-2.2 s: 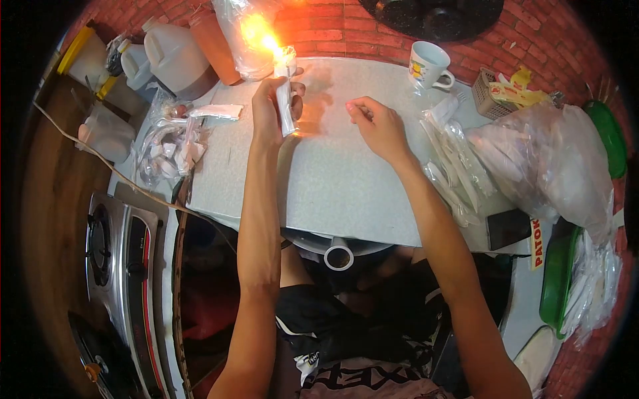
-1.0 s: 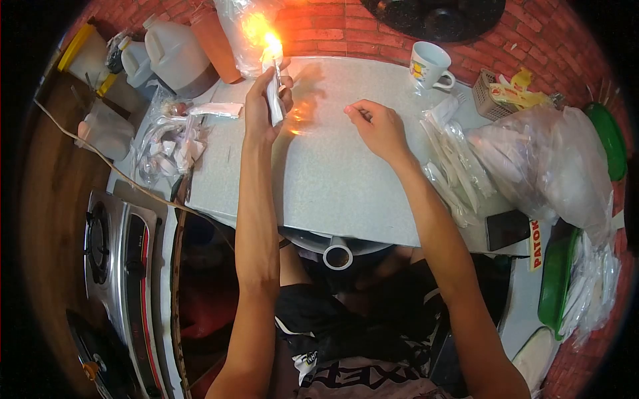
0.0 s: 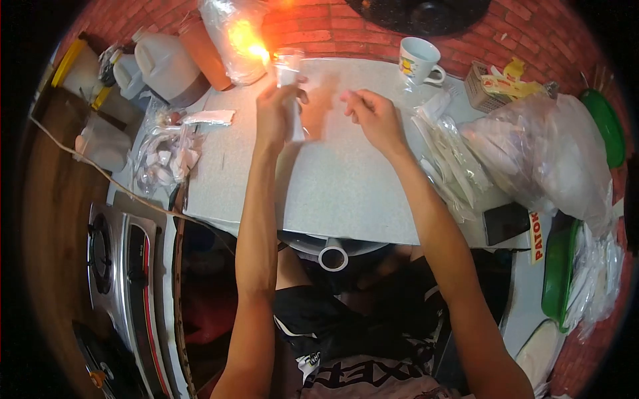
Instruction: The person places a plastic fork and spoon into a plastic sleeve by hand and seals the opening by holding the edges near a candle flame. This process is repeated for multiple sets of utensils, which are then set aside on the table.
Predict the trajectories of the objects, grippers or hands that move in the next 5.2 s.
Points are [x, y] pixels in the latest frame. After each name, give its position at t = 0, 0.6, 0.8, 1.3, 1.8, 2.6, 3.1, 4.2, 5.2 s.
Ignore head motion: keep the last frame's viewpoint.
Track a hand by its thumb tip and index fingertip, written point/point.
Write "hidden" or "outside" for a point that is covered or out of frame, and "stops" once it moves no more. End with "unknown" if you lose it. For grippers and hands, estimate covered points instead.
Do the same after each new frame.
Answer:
clear sleeve with white plastic cutlery and napkin: [291, 95] [335, 122] [335, 122] [335, 130] [334, 133] [331, 133] [164, 143] [239, 123] [174, 146]
left hand: [291, 84]/[304, 81] [349, 114]/[354, 112] [349, 117]/[354, 114] [348, 123]/[357, 121] [345, 130]/[353, 128] [342, 128]/[350, 131] [179, 120]/[153, 141] [241, 124]/[237, 117] [435, 114]/[421, 103]
right hand: [344, 98]/[345, 106] [371, 80]/[358, 87] [374, 77]/[363, 87] [370, 82]/[360, 93] [365, 88]/[353, 97] [364, 87]/[355, 98] [351, 98]/[353, 101] [351, 101]/[354, 110] [340, 106]/[346, 109]

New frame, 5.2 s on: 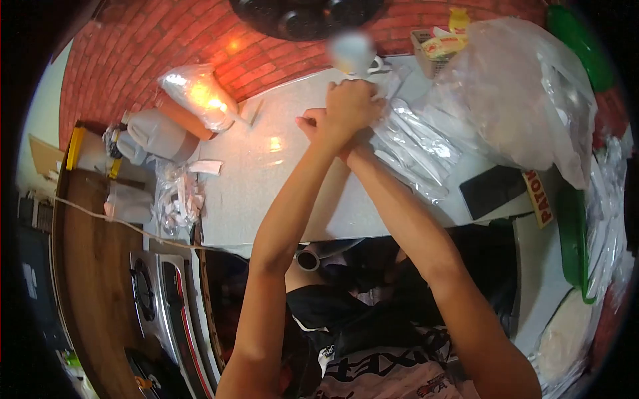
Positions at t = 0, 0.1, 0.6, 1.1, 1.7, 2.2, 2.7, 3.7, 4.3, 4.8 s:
clear sleeve with white plastic cutlery and napkin: [387, 88] [380, 89] [276, 146] [291, 148] [284, 147] [292, 154] [288, 147] [280, 140] [280, 149] [285, 155]
left hand: [379, 103]/[364, 98] [375, 92]/[361, 89] [268, 162]/[272, 167] [263, 120]/[271, 114] [254, 119]/[261, 120] [288, 139]/[282, 117] [288, 137]/[277, 113] [284, 132]/[279, 124] [278, 140]/[284, 133] [282, 144]/[291, 138]
right hand: [296, 127]/[304, 126] [299, 125]/[307, 121] [280, 123]/[278, 137] [276, 147]/[280, 146] [276, 137]/[275, 116] [287, 127]/[289, 122] [289, 129]/[294, 125] [286, 130]/[296, 127] [286, 129]/[282, 120] [297, 140]/[298, 137]

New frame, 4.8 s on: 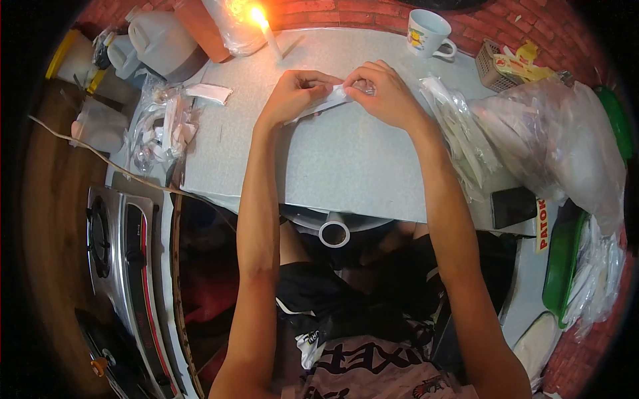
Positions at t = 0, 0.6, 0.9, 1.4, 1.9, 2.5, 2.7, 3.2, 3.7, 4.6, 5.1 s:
clear sleeve with white plastic cutlery and napkin: [323, 102] [327, 95] [330, 94] [331, 88] [323, 79] [344, 141] [345, 141] [342, 136] [337, 131] [335, 122] [340, 121]
left hand: [329, 88]/[340, 85] [342, 102]/[347, 88] [345, 102]/[350, 89] [342, 96]/[345, 82] [329, 80]/[328, 56] [337, 76]/[339, 74] [341, 79]/[340, 75] [329, 88]/[337, 76] [328, 88]/[333, 82] [326, 79]/[330, 69] [332, 70]/[331, 60]
right hand: [352, 90]/[351, 87] [353, 82]/[354, 80] [352, 91]/[360, 88] [369, 75]/[364, 83] [378, 56]/[373, 38] [346, 84]/[342, 84] [351, 79]/[349, 75] [357, 83]/[353, 78] [355, 81]/[351, 79] [349, 71]/[351, 76] [355, 68]/[342, 73]

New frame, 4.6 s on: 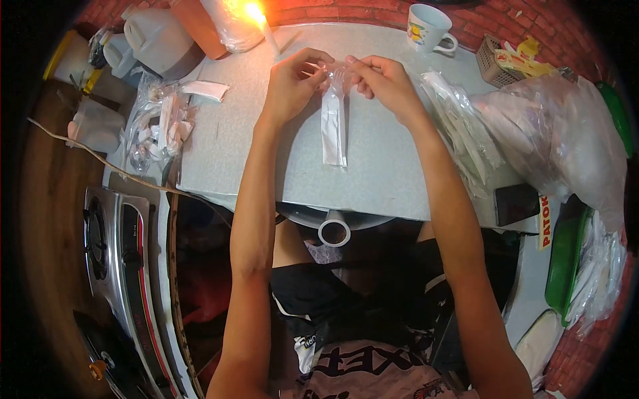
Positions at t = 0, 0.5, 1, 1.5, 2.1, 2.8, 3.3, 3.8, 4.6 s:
clear sleeve with white plastic cutlery and napkin: [334, 118] [340, 116] [340, 114] [349, 116] [347, 111] [350, 110] [354, 112] [355, 113] [351, 120]
left hand: [324, 73]/[329, 63] [331, 64]/[330, 54] [330, 75]/[335, 64] [327, 67]/[334, 62] [321, 60]/[333, 55] [322, 60]/[331, 55] [320, 57]/[334, 52] [338, 68]/[335, 55] [340, 67]/[340, 68]
right hand: [349, 65]/[351, 70] [355, 62]/[341, 67] [344, 83]/[337, 67] [349, 74]/[343, 60] [357, 71]/[347, 69] [345, 76]/[342, 80] [347, 80]/[346, 80] [346, 82]/[349, 83] [352, 63]/[349, 65]

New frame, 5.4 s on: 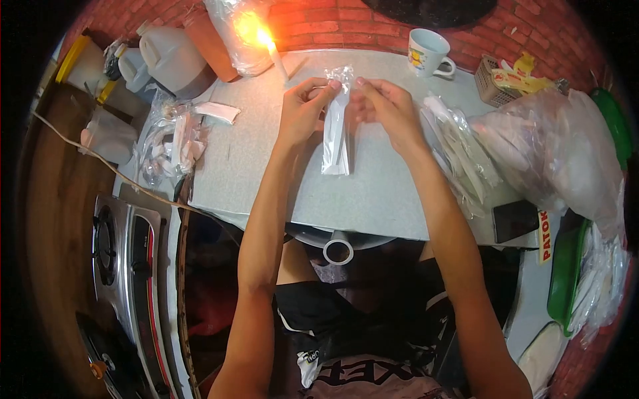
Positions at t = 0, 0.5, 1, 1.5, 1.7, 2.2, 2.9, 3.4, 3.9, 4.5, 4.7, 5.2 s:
clear sleeve with white plastic cutlery and napkin: [336, 125] [311, 101] [313, 80] [295, 75] [292, 75] [285, 73] [275, 82] [352, 113] [341, 130] [343, 137] stops
left hand: [338, 85]/[340, 89] [291, 68]/[295, 71] [313, 75]/[329, 86] [292, 68]/[311, 75] [289, 67]/[307, 74] [281, 67]/[300, 72] [265, 71]/[285, 73] [359, 108]/[361, 115] [342, 87]/[340, 106] [345, 95]/[344, 111] [344, 93]/[344, 105] [343, 93]/[343, 94]
right hand: [360, 81]/[353, 86] [318, 127]/[325, 143] [322, 110]/[319, 130] [305, 152]/[309, 153] [306, 153]/[309, 154] [307, 154]/[311, 155] [309, 153]/[313, 153] [374, 73]/[363, 80] [364, 77]/[354, 80] [361, 83]/[352, 95] [356, 88]/[350, 95] [353, 90]/[349, 90]

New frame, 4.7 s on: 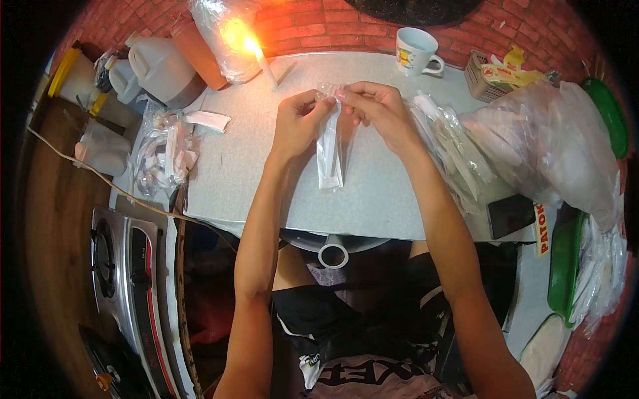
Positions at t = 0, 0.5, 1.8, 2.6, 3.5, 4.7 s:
clear sleeve with white plastic cutlery and napkin: [329, 140] [331, 143] [330, 150] [335, 153] [335, 159] [212, 131]
left hand: [332, 97]/[333, 108] [331, 96]/[332, 97] [327, 95]/[330, 100] [333, 100]/[333, 106] [339, 110]/[339, 112] [390, 96]/[394, 94]
right hand: [343, 92]/[338, 98] [341, 94]/[337, 93] [342, 92]/[339, 101] [342, 91]/[342, 103] [344, 94]/[341, 106] [358, 91]/[344, 99]

